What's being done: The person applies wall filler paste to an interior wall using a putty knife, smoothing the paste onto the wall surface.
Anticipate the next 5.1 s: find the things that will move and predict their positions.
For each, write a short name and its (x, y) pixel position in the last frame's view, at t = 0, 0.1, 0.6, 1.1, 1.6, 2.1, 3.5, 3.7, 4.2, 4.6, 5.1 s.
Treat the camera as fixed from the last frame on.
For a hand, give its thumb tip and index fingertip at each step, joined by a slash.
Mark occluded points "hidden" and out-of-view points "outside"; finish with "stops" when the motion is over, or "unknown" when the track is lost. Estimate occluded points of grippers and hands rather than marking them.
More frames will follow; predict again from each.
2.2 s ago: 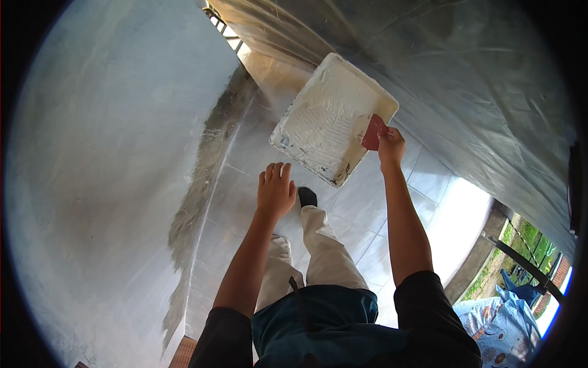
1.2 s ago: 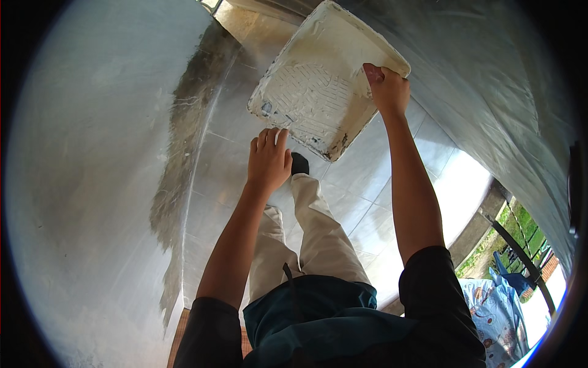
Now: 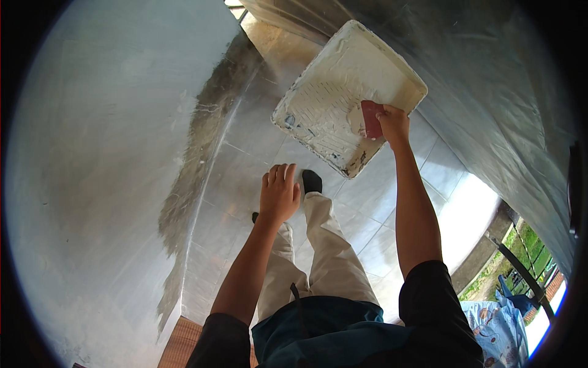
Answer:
red plastic putty knife: (368, 120) (366, 122) (287, 99) hidden hidden hidden hidden hidden hidden hidden hidden
left hand: (296, 185)/(293, 165) (296, 185)/(293, 164) (227, 168)/(214, 144) (51, 277)/(31, 274) unknown
right hand: (379, 113)/(381, 113) (375, 118)/(375, 117) (312, 99)/(305, 81) unknown

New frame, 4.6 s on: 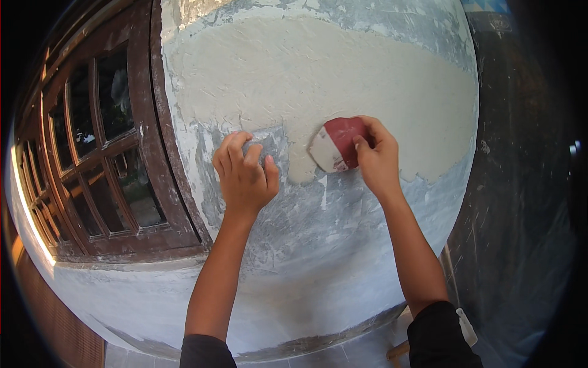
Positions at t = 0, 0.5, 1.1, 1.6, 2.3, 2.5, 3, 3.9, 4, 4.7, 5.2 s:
red plastic putty knife: (337, 144) (346, 141) (359, 139) (356, 143) (360, 142) (338, 147) (360, 137) (363, 136) (357, 137) (351, 141) (372, 134)
right hand: (363, 134)/(360, 118) (366, 135)/(362, 120) (373, 138)/(372, 122) (373, 142)/(373, 127) (376, 141)/(377, 129) (364, 142)/(365, 127) (374, 135)/(372, 122) (379, 134)/(380, 121) (374, 135)/(375, 122) (369, 139)/(369, 123) (381, 134)/(383, 120)

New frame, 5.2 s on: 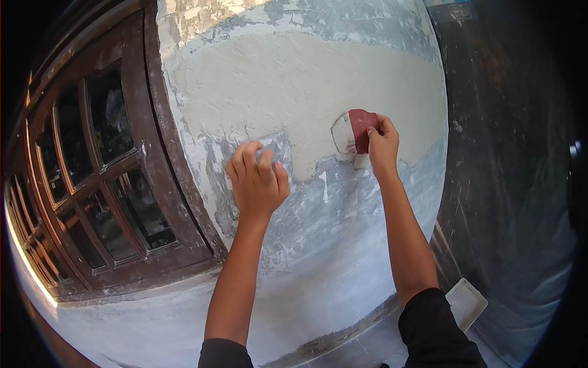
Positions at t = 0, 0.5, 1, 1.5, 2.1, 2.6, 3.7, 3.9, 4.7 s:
red plastic putty knife: (355, 131) (354, 135) (351, 142) (369, 153) (428, 240) (466, 286) (469, 314) (469, 312) (466, 317)
left hand: (275, 164)/(269, 150) (276, 166)/(271, 152) (274, 166)/(269, 152) (283, 174)/(281, 162) (403, 269)/(409, 261) (423, 312)/(430, 301) unknown
right hand: (363, 130)/(363, 118) (365, 132)/(364, 121) (361, 139)/(362, 128) (386, 149)/(384, 139) (436, 236)/(435, 230) (470, 285)/(471, 281) (471, 312)/(471, 311) stops

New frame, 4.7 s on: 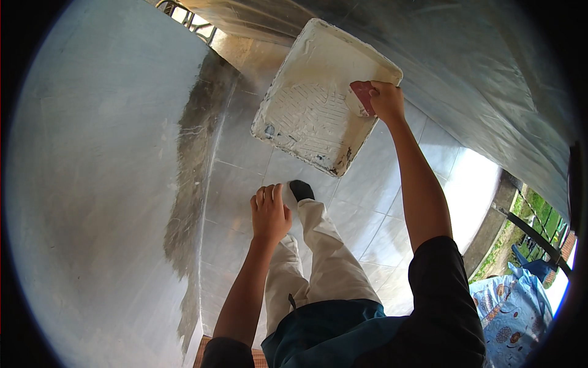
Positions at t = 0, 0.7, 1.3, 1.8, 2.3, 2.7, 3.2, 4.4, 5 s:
red plastic putty knife: (362, 98) (366, 91) (345, 111) (290, 113) (65, 265) hidden hidden hidden hidden
left hand: (282, 207)/(279, 185) (280, 211)/(276, 190) (287, 206)/(284, 185) (236, 202)/(220, 180) (105, 296)/(79, 292) unknown
right hand: (370, 91)/(369, 87) (375, 82)/(373, 80) (352, 100)/(349, 93) (302, 102)/(292, 92) (69, 265)/(48, 242) unknown

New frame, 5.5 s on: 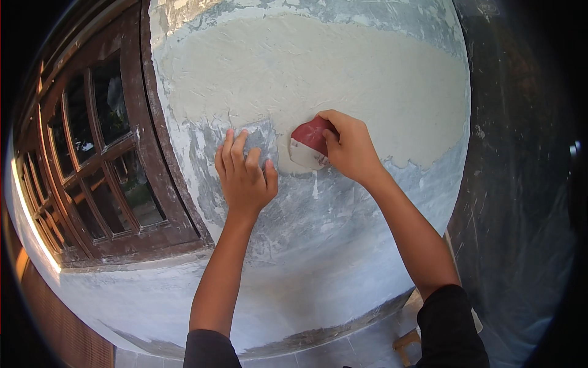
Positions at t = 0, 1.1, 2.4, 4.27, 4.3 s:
red plastic putty knife: (311, 144) (329, 150) (357, 152) (348, 157) (339, 156)
right hand: (334, 125)/(327, 113) (348, 144)/(348, 132) (368, 151)/(370, 140) (363, 155)/(363, 144) (358, 154)/(358, 143)

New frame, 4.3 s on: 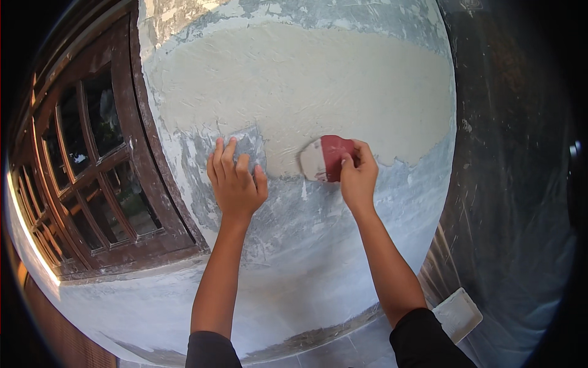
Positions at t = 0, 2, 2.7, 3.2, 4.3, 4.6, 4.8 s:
red plastic putty knife: (327, 157) (350, 151) (357, 153) (337, 156) (425, 249) (454, 288) (467, 312)
right hand: (345, 154)/(345, 143) (363, 147)/(364, 137) (366, 152)/(366, 142) (357, 152)/(356, 141) (435, 250)/(436, 245) (461, 289)/(463, 286) (472, 313)/(475, 310)

